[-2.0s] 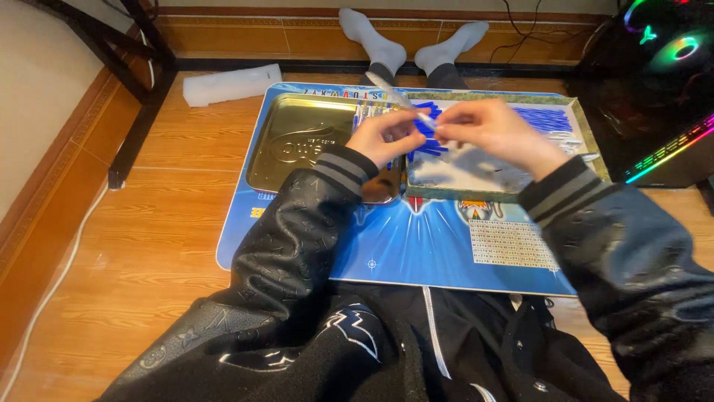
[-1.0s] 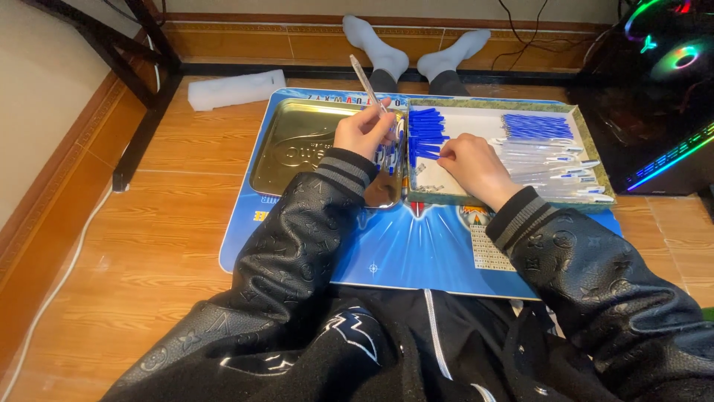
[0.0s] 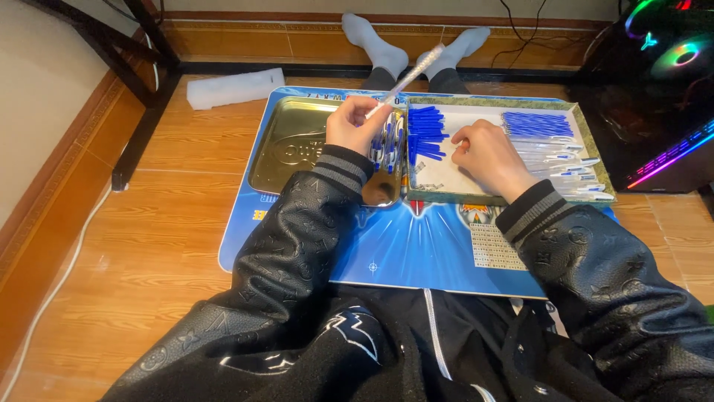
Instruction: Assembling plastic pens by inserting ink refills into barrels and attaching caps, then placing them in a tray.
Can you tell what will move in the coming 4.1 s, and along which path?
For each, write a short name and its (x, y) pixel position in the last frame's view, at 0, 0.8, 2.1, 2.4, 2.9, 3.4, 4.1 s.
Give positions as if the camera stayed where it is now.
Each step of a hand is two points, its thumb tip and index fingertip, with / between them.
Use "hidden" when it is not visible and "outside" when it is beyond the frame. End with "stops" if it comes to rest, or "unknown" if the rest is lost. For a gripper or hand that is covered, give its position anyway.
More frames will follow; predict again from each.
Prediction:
clear pen barrel with white clip: (404, 83) (406, 80) (400, 137) (396, 131) (393, 130) (389, 134) (384, 133)
tiny metal spring: hidden (448, 137) (429, 118) hidden hidden hidden hidden
left hand: (391, 109)/(378, 105) (384, 105)/(376, 99) (416, 136)/(418, 116) (411, 131)/(413, 108) (408, 127)/(413, 104) (407, 131)/(412, 111) (404, 126)/(405, 116)
right hand: (463, 152)/(455, 145) (459, 147)/(455, 142) (433, 113)/(432, 105) (431, 116)/(430, 107) (463, 96)/(462, 93) (553, 125)/(558, 119) (550, 108)/(553, 103)

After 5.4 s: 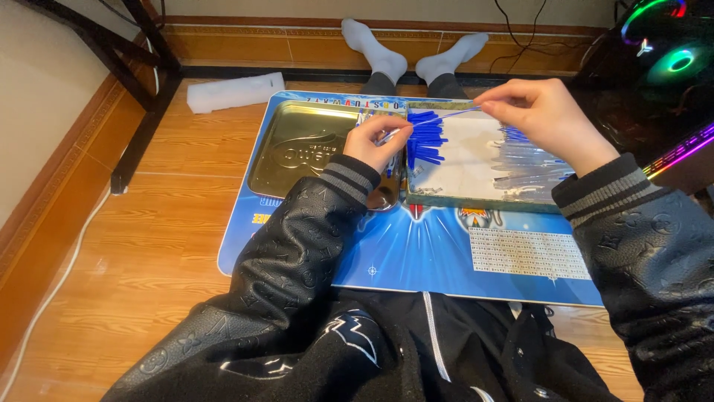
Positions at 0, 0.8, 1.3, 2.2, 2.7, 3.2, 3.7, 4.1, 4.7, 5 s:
thin blue ink refill: (442, 116) (417, 132) hidden hidden hidden hidden hidden hidden hidden hidden
blue plastic pen cap: hidden hidden hidden (427, 115) (435, 117) (430, 120) (417, 125) (414, 125) (403, 119) (396, 112)
left hand: (408, 134)/(409, 130) (415, 137)/(416, 129) (414, 134)/(414, 125) (414, 137)/(413, 126) (416, 134)/(416, 125) (415, 132)/(416, 124) (413, 131)/(411, 124) (415, 132)/(413, 124) (402, 126)/(405, 116) (390, 120)/(398, 111)
right hand: (487, 108)/(479, 103) (443, 124)/(435, 95) (420, 143)/(419, 137) (427, 125)/(422, 113) (422, 127)/(420, 115) (423, 123)/(418, 114) (430, 116)/(434, 99) (423, 128)/(422, 121) (431, 125)/(420, 118) (432, 132)/(422, 129)

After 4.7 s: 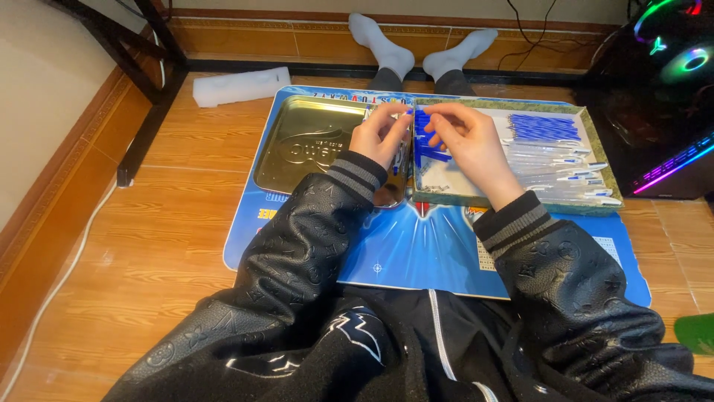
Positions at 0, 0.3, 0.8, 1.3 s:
clear pen barrel with white clip: (387, 127) (382, 126) (375, 116) (310, 96)
blue plastic pen cap: (408, 113) (401, 105) (388, 91) (308, 69)
left hand: (407, 120)/(410, 110) (395, 114)/(403, 105) (389, 107)/(387, 81) (313, 104)/(305, 86)
right hand: (437, 119)/(426, 111) (438, 126)/(428, 123) (438, 125)/(428, 125) (445, 125)/(435, 125)

